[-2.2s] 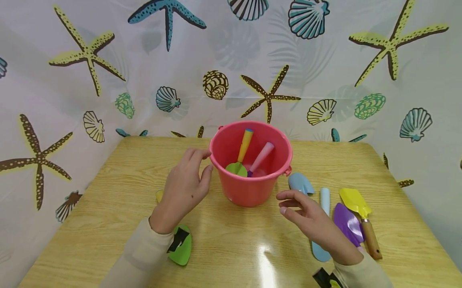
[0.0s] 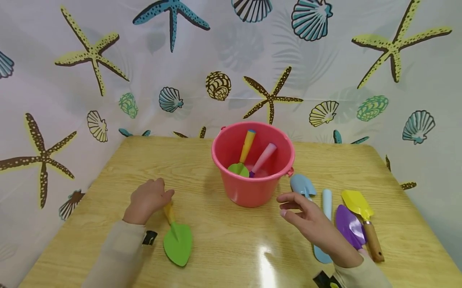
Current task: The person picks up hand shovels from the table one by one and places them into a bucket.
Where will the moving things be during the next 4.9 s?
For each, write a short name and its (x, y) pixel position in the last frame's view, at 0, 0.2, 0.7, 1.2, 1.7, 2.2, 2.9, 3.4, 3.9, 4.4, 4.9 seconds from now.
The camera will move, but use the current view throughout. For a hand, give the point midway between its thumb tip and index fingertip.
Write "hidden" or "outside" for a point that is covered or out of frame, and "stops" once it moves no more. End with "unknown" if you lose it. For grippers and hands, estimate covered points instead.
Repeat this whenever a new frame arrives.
green shovel with yellow handle: (173, 226) (173, 226) (172, 227) (173, 226) (173, 227) (170, 222) (174, 198) (166, 170) (177, 143) (183, 133) (199, 142)
left hand: (172, 191) (170, 194) (172, 196) (174, 197) (173, 196) (170, 192) (169, 162) (160, 148) (161, 136) (164, 127) (184, 134)

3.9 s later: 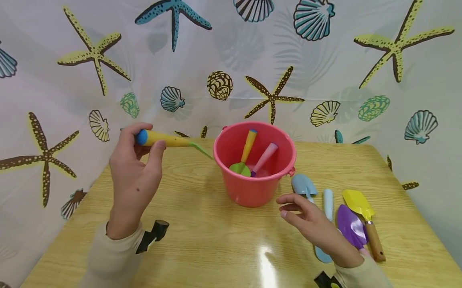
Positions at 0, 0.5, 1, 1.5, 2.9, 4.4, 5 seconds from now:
green shovel with yellow handle: (180, 142) (186, 132) (201, 142) (215, 149) (228, 161) (242, 158) (242, 158)
left hand: (163, 135) (167, 126) (186, 133) (201, 141) (217, 155) (221, 156) (222, 161)

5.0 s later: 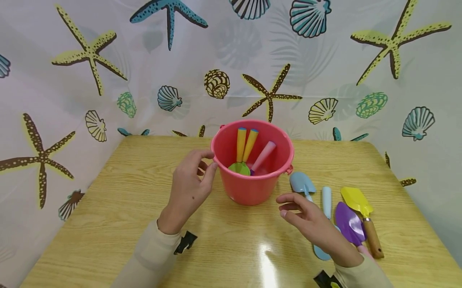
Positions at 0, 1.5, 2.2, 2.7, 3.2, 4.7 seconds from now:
left hand: (219, 159) (224, 198) (229, 205) (228, 206) (229, 207) (230, 212)
right hand: (277, 202) (298, 192) (304, 193) (303, 200) (305, 202) (308, 197)

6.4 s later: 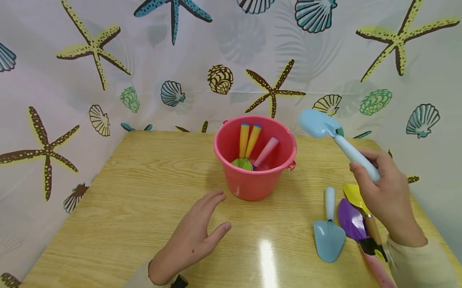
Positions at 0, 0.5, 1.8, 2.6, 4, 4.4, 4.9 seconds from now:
light blue shovel: (339, 138) (312, 141) (274, 162) (266, 167) (266, 157) stops
right hand: (350, 157) (331, 155) (284, 150) (277, 151) (301, 152) (322, 157) (329, 178)

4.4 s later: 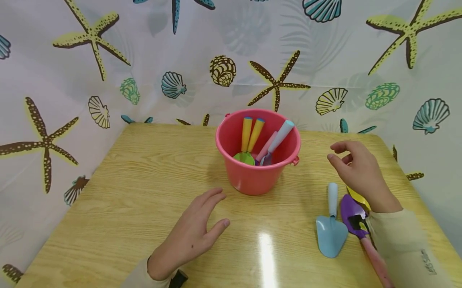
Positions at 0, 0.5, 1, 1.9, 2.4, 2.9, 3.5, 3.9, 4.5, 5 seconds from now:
light blue shovel: (333, 218) (333, 218) (333, 218) (333, 219) (334, 216) (335, 216) (333, 211) (331, 212) (333, 198) (346, 180)
right hand: (326, 152) (332, 173) (330, 182) (326, 187) (326, 182) (326, 177) (330, 171) (330, 171) (346, 164) (367, 152)

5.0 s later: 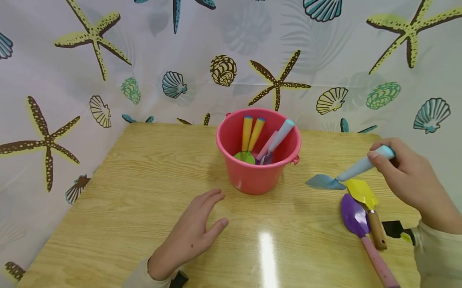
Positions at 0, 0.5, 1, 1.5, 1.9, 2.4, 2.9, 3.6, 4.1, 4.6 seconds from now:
light blue shovel: (344, 176) (365, 150) (334, 144) (314, 141) (302, 143) (292, 150) (290, 151) (283, 152) (276, 155) (270, 161)
right hand: (368, 151) (407, 132) (372, 131) (346, 135) (329, 141) (316, 144) (313, 145) (304, 143) (293, 141) (290, 141)

